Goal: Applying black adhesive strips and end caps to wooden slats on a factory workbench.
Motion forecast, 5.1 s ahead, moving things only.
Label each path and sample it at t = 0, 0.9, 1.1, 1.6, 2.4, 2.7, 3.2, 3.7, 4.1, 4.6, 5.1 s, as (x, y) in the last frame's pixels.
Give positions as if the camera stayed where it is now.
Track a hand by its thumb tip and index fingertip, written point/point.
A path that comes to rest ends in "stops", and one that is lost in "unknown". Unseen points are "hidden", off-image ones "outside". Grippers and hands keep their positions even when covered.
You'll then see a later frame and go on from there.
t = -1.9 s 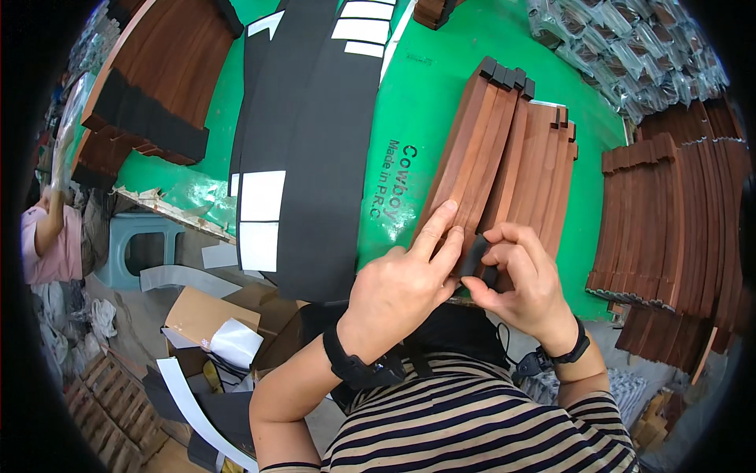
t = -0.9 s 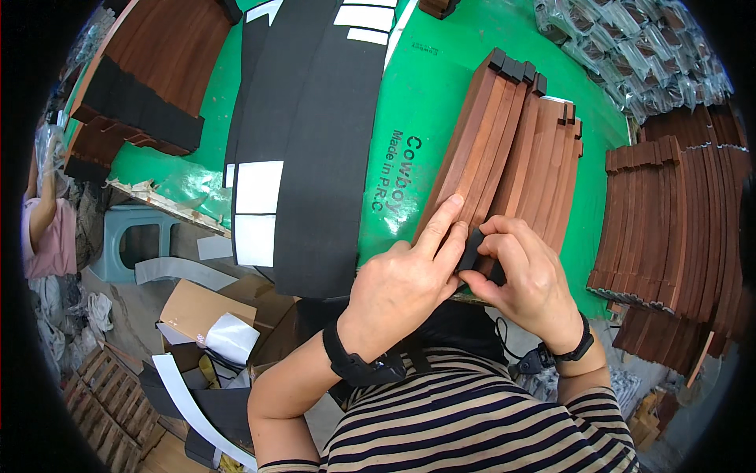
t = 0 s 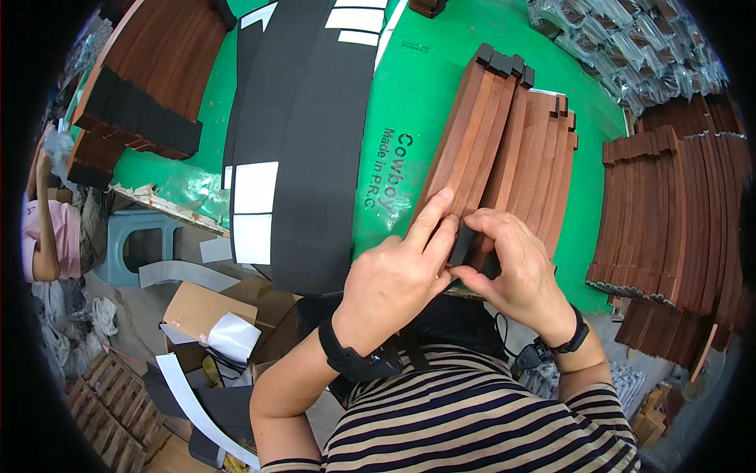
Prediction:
brown wooden slat: (489, 144) (489, 144) (489, 144) (484, 139) (478, 142) (479, 142) (480, 143) (479, 142) (480, 143) (477, 142) (474, 147)
left hand: (435, 273)/(448, 223) (399, 292)/(396, 245) (424, 274)/(408, 244) (414, 267)/(403, 248) (419, 260)/(408, 247) (419, 259)/(407, 245) (419, 257)/(406, 244) (424, 257)/(409, 246) (426, 255)/(411, 247) (421, 258)/(409, 251) (424, 269)/(411, 244)
right hand: (463, 273)/(474, 217) (454, 285)/(466, 219) (455, 278)/(461, 228) (451, 269)/(450, 226) (445, 245)/(445, 225) (445, 242)/(446, 226) (449, 237)/(448, 226) (450, 235)/(447, 226) (454, 234)/(448, 226) (457, 238)/(449, 225) (458, 244)/(450, 220)

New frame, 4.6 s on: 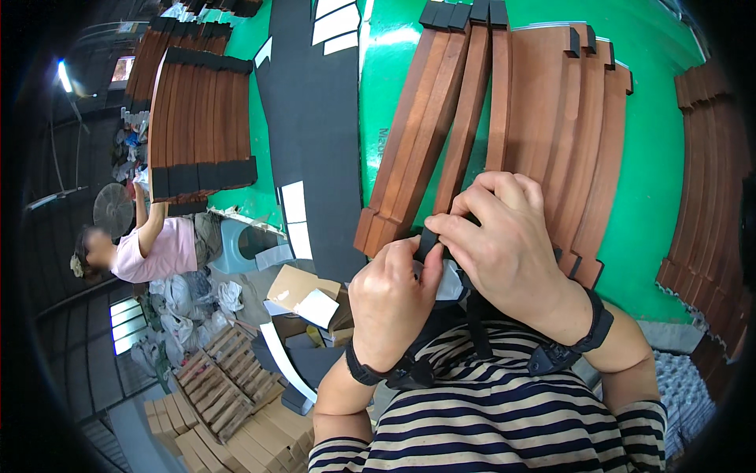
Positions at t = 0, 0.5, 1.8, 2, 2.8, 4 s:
black adhesive foam pad: (426, 242) (426, 247) (422, 261) hidden hidden (407, 266)
black foam sheet with white backing: (448, 284) (448, 284) (448, 284) (448, 284) (332, 314) (357, 296)
thin black foam strip: hidden hidden hidden hidden (315, 282) (359, 258)
left hand: (434, 251)/(415, 246) (440, 261)/(417, 239) (440, 261)/(418, 255) (434, 264)/(409, 255) (337, 311)/(337, 284) (347, 268)/(359, 257)
right hand: (453, 235)/(447, 221) (458, 241)/(449, 215) (455, 258)/(437, 232) (454, 263)/(434, 236) (362, 291)/(351, 258) (384, 311)/(356, 282)

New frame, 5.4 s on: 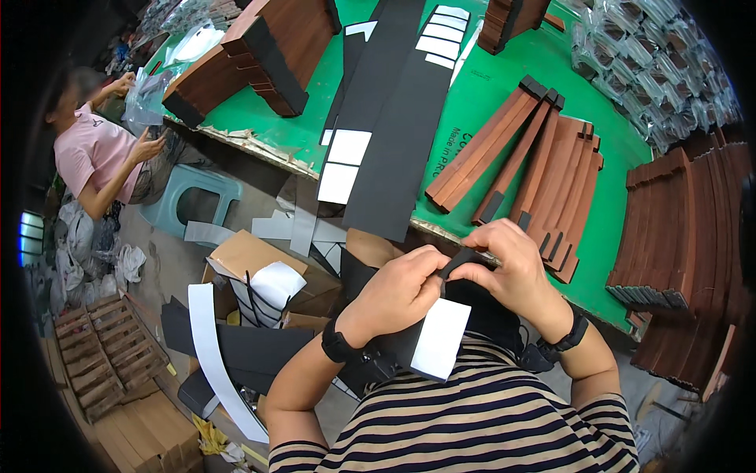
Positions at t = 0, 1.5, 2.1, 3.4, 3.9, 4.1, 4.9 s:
brown wooden slat: (489, 149) (506, 140) (506, 144) (510, 136) (508, 135) (509, 134) (502, 149)
black adhesive foam pad: (463, 259) (465, 200) (464, 206) (459, 205) (455, 204) (456, 205) (464, 200)
black foam sheet with white backing: (430, 338) (444, 308) (445, 308) (452, 274) (454, 269) (453, 269) (432, 269)
left hand: (437, 282)/(449, 268) (443, 263)/(443, 219) (443, 263)/(446, 218) (440, 232)/(433, 210) (441, 228)/(433, 215) (440, 231)/(431, 217) (394, 221)/(372, 198)
right hand: (455, 274)/(468, 241) (486, 203)/(474, 189) (486, 211)/(472, 196) (475, 199)/(470, 190) (470, 197)/(465, 189) (473, 197)/(468, 192) (458, 273)/(465, 243)

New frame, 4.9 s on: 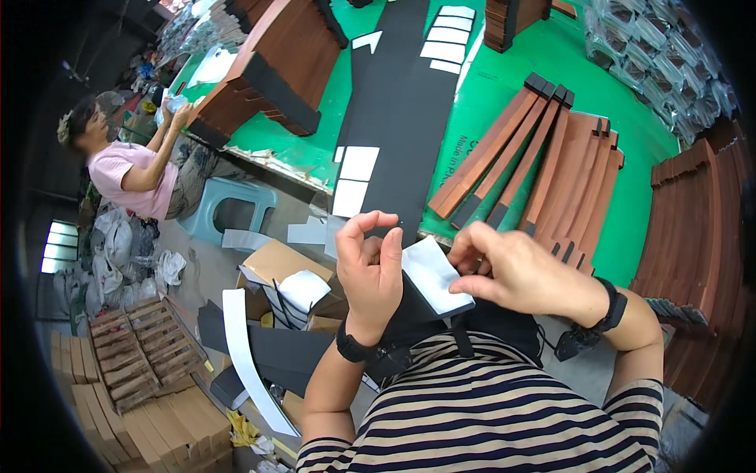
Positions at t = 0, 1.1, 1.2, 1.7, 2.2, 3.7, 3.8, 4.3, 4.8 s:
brown wooden slat: (486, 151) (486, 151) (486, 151) (486, 151) (486, 151) (486, 151) (497, 140) (506, 140) (505, 147)
black adhesive foam pad: hidden hidden (408, 281) (457, 270) (457, 269) (475, 193) (471, 188) (459, 188) (451, 210)
black foam sheet with white backing: (432, 280) (411, 235) (407, 232) (450, 310) (459, 313) (457, 299) (459, 282) (466, 267) (468, 268)
thin black foam strip: hidden (360, 243) (356, 244) hidden hidden hidden (441, 249) stops
left hand: (396, 235)/(374, 214) (396, 254)/(388, 230) (389, 250)/(370, 218) (444, 289)/(425, 251) (453, 296)/(446, 288) (445, 268)/(439, 261) (445, 257)/(439, 237) (450, 251)/(436, 220) (453, 255)/(435, 216)
right hand: (456, 286)/(464, 255) (432, 281)/(422, 271) (430, 282)/(429, 275) (466, 277)/(468, 253) (462, 277)/(451, 242) (499, 194)/(481, 174) (491, 195)/(474, 176) (469, 194)/(453, 179) (477, 214)/(465, 203)

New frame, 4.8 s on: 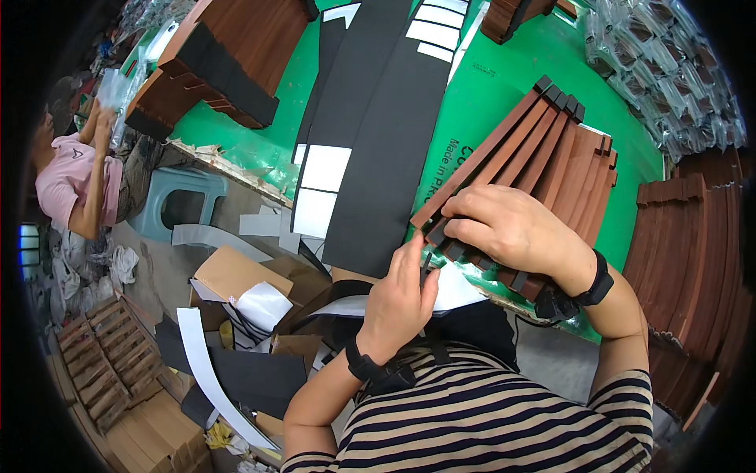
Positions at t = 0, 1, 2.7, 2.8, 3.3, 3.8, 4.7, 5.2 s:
black foam sheet with white backing: (451, 291) (452, 291) (453, 272) (452, 272) (443, 280) (440, 272) stops
thin black foam strip: (425, 266) (425, 269) (419, 251) (418, 249) (401, 257) (392, 249) stops
left hand: (433, 275)/(415, 233) (432, 275)/(414, 231) (427, 244)/(415, 234) (429, 245)/(417, 235) (422, 255)/(408, 236) (417, 248)/(401, 234) stops
right hand: (468, 238)/(457, 227) (470, 235)/(459, 229) (457, 218)/(453, 205) (458, 217)/(454, 204) (446, 217)/(440, 208) (445, 217)/(440, 205) (445, 219)/(442, 208) (462, 220)/(444, 213)

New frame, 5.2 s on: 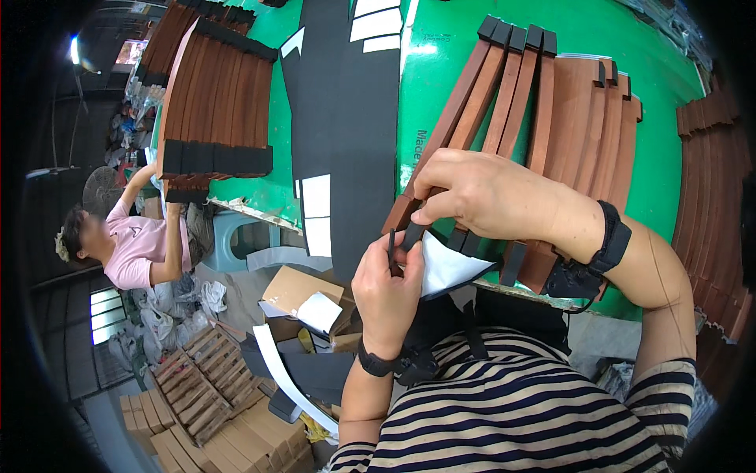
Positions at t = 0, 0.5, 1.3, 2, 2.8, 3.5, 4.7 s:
brown wooden slat: (465, 128) (454, 138) stops
brown wooden slat: (441, 128) (441, 128) (441, 128) (441, 128) (441, 128) (456, 119) (463, 105)
black adhesive foam pad: hidden hidden hidden (364, 262) (413, 295) (401, 219) (412, 212)
black foam sheet with white backing: (445, 267) (410, 280) (361, 266) (403, 311) (431, 360) (436, 284) (438, 278)
thin black foam strip: (392, 251) (350, 271) (345, 273) (355, 283) hidden hidden hidden
left hand: (413, 244)/(399, 235) (376, 261)/(354, 251) (371, 285)/(355, 252) (366, 285)/(354, 264) (431, 299)/(420, 278) (410, 238)/(393, 215) (408, 234)/(393, 221)
right hand: (450, 213)/(423, 213) (443, 249)/(430, 232) (390, 306)/(371, 292) (383, 271)/(386, 248) (420, 294)/(403, 277) (418, 212)/(408, 200) (423, 189)/(388, 170)

